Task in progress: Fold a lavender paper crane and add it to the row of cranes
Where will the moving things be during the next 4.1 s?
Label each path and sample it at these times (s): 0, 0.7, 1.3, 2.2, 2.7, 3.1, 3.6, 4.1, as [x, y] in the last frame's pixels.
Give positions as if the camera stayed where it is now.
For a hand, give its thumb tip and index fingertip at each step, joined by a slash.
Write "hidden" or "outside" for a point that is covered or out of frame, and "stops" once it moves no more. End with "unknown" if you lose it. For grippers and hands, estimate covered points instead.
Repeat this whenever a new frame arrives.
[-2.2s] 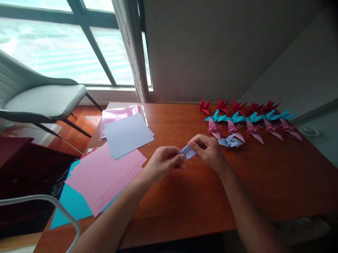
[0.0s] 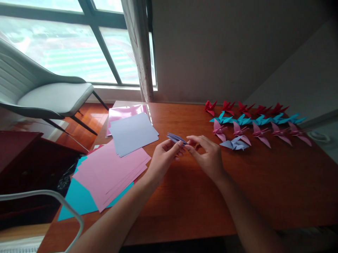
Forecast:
lavender paper crane: [177, 139] [183, 138] [188, 143] [190, 148] [188, 151] [187, 149] [189, 149] [190, 152]
left hand: [185, 142]/[184, 147] [185, 146]/[183, 147] [189, 148]/[185, 149] [192, 152]/[191, 153] [196, 158]/[193, 160] [193, 154]/[191, 159] [194, 153]/[193, 158] [192, 151]/[192, 157]
right hand: [187, 145]/[186, 142] [189, 143]/[187, 140] [187, 146]/[186, 148] [192, 142]/[192, 144] [191, 142]/[192, 145] [185, 148]/[188, 152] [187, 147]/[191, 152] [191, 142]/[190, 145]

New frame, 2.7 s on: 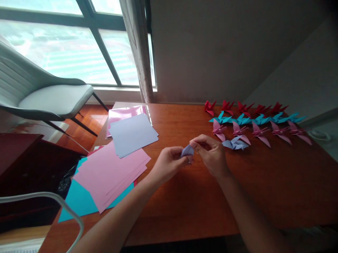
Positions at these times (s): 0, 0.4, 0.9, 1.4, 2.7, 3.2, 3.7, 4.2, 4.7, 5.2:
lavender paper crane: [187, 151] [186, 149] [188, 149] [190, 152] [185, 143] [187, 142] [186, 143] [185, 144] [182, 147] [180, 146]
left hand: [195, 158]/[193, 160] [192, 154]/[191, 159] [193, 153]/[193, 158] [191, 151]/[191, 157] [188, 151]/[192, 146] [185, 149]/[190, 144] [182, 149]/[184, 150] [184, 152]/[185, 151] [182, 148]/[185, 147] [184, 150]/[183, 147]
right hand: [191, 142]/[192, 145] [184, 148]/[187, 152] [186, 147]/[190, 152] [191, 143]/[190, 145] [185, 144]/[189, 145] [188, 146]/[186, 146] [188, 146]/[186, 147] [189, 150]/[186, 147] [187, 151]/[182, 148] [187, 152]/[178, 143]

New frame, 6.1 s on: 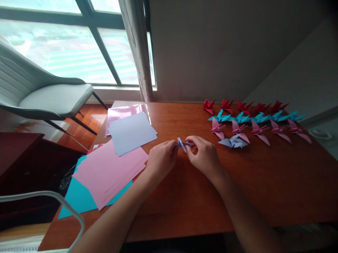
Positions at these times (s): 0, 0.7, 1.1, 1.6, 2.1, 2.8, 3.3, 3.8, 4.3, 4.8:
lavender paper crane: [182, 144] [185, 143] [186, 138] [188, 137] [188, 135] [184, 134] [185, 143] [185, 135] [180, 141] [182, 146]
left hand: [177, 148]/[179, 151] [179, 142]/[179, 148] [176, 140]/[176, 145] [173, 138]/[173, 146] [175, 136]/[175, 137] [169, 132]/[168, 134] [174, 135]/[171, 140] [169, 133]/[168, 135] [179, 143]/[178, 145] [179, 147]/[179, 154]
right hand: [187, 146]/[185, 143] [191, 141]/[188, 148] [199, 136]/[198, 142] [206, 134]/[204, 146] [207, 132]/[205, 139] [199, 131]/[198, 133] [195, 134]/[194, 136] [200, 131]/[201, 133] [191, 138]/[195, 137] [186, 144]/[185, 141]

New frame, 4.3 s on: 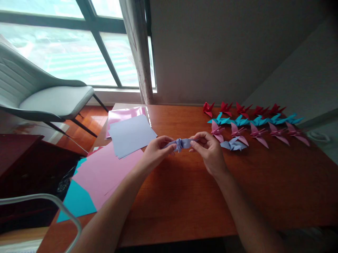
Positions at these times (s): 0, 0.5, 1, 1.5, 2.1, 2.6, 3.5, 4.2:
lavender paper crane: [180, 144] [181, 149] [181, 155] [184, 154] [185, 149] [185, 152] [184, 149] [183, 147]
left hand: [178, 146]/[177, 148] [179, 150]/[178, 157] [179, 158]/[177, 165] [184, 152]/[178, 161] [181, 145]/[176, 156] [181, 149]/[174, 161] [181, 146]/[177, 157] [181, 147]/[178, 154]
right hand: [190, 141]/[195, 140] [186, 147]/[185, 143] [184, 156]/[182, 160] [187, 153]/[186, 162] [191, 145]/[194, 156] [192, 150]/[194, 159] [193, 145]/[197, 157] [192, 144]/[192, 153]

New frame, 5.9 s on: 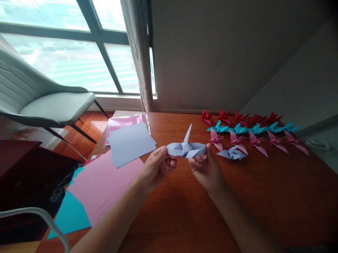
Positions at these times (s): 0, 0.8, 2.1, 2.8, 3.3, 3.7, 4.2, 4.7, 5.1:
lavender paper crane: [186, 149] [185, 149] [186, 150] [184, 153] [185, 154] [186, 155] [186, 158] [192, 175] [189, 183]
left hand: [168, 148]/[171, 154] [168, 144]/[168, 150] [172, 147]/[170, 143] [182, 154]/[178, 159] [182, 155]/[179, 160] [181, 154]/[179, 160] [179, 154]/[174, 164] [181, 184]/[179, 187] [178, 182]/[176, 183]
right hand: [207, 142]/[206, 154] [202, 142]/[200, 148] [198, 143]/[200, 149] [200, 142]/[201, 148] [195, 146]/[197, 146] [200, 141]/[195, 147] [197, 150]/[196, 161] [211, 160]/[206, 172] [200, 177]/[195, 180]

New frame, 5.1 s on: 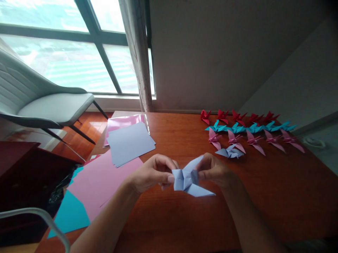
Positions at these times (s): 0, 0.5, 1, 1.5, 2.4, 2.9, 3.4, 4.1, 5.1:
lavender paper crane: [187, 180] [182, 165] [180, 163] [183, 162] [181, 161] [178, 161] [180, 162] [180, 159] [178, 157]
left hand: [176, 179]/[174, 180] [178, 162]/[171, 170] [175, 155]/[167, 165] [180, 158]/[168, 170] [178, 158]/[170, 170] [176, 156]/[165, 166] [177, 155]/[165, 164] [171, 150]/[161, 161] [170, 149]/[159, 160]
right hand: [198, 175]/[193, 178] [190, 160]/[191, 169] [188, 159]/[192, 168] [190, 154]/[194, 164] [185, 155]/[190, 163] [185, 157]/[189, 165] [187, 157]/[192, 166] [194, 155]/[194, 163] [191, 152]/[195, 165]

